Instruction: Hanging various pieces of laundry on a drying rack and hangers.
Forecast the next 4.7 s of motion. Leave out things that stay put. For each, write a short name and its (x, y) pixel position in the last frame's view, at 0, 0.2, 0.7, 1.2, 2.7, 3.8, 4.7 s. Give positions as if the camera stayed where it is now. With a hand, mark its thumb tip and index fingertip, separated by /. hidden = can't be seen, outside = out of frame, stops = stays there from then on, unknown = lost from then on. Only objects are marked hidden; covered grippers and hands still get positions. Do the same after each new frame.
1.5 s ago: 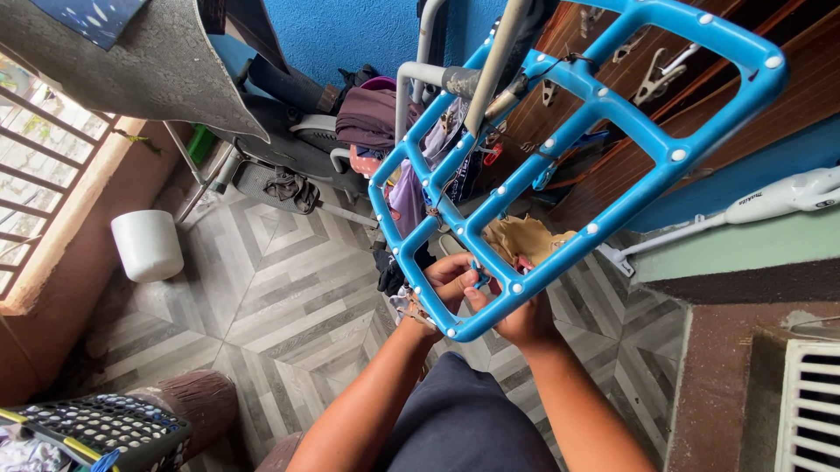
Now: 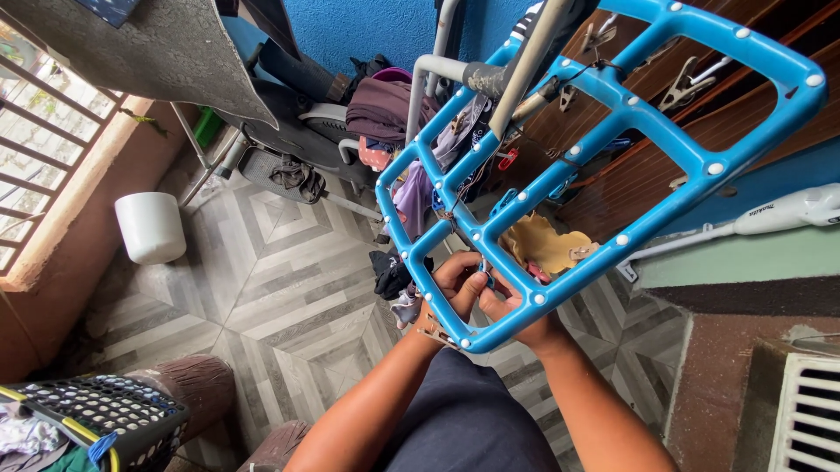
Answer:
small blue clothespin: (488, 277) (487, 277) (486, 276) hidden hidden (457, 264) hidden
left hand: (483, 274)/(488, 263) (483, 276)/(488, 265) (486, 278)/(488, 265) (483, 284)/(491, 270) (488, 282)/(485, 265) (467, 273)/(455, 256) (490, 271)/(473, 252)
right hand: (479, 291)/(476, 268) (483, 292)/(478, 265) (482, 287)/(488, 280) (486, 281)/(490, 273) (512, 285)/(492, 275) (468, 267)/(466, 273) (492, 250)/(486, 250)

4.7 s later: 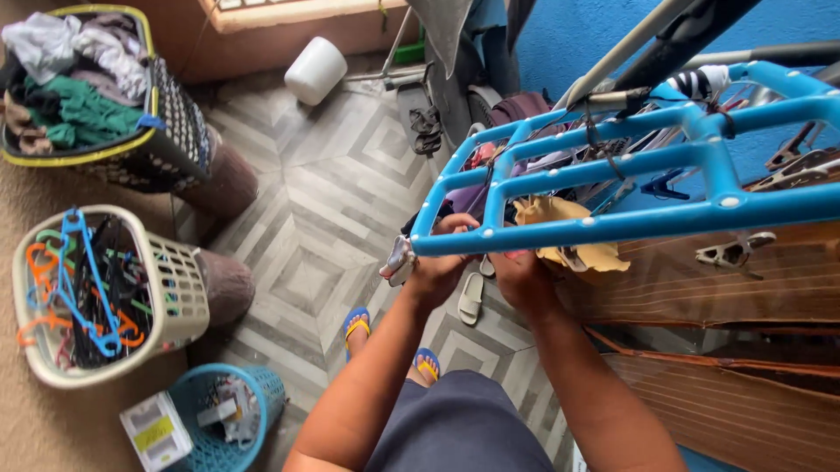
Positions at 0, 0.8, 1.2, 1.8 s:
small blue clothespin: hidden (476, 250) (466, 263) hidden
left hand: (470, 243)/(474, 223) (467, 248)/(476, 239) (464, 277)/(470, 249) (378, 363)/(372, 353)
right hand: (489, 244)/(485, 242) (490, 241)/(488, 238) (491, 224)/(486, 236) (369, 346)/(367, 348)

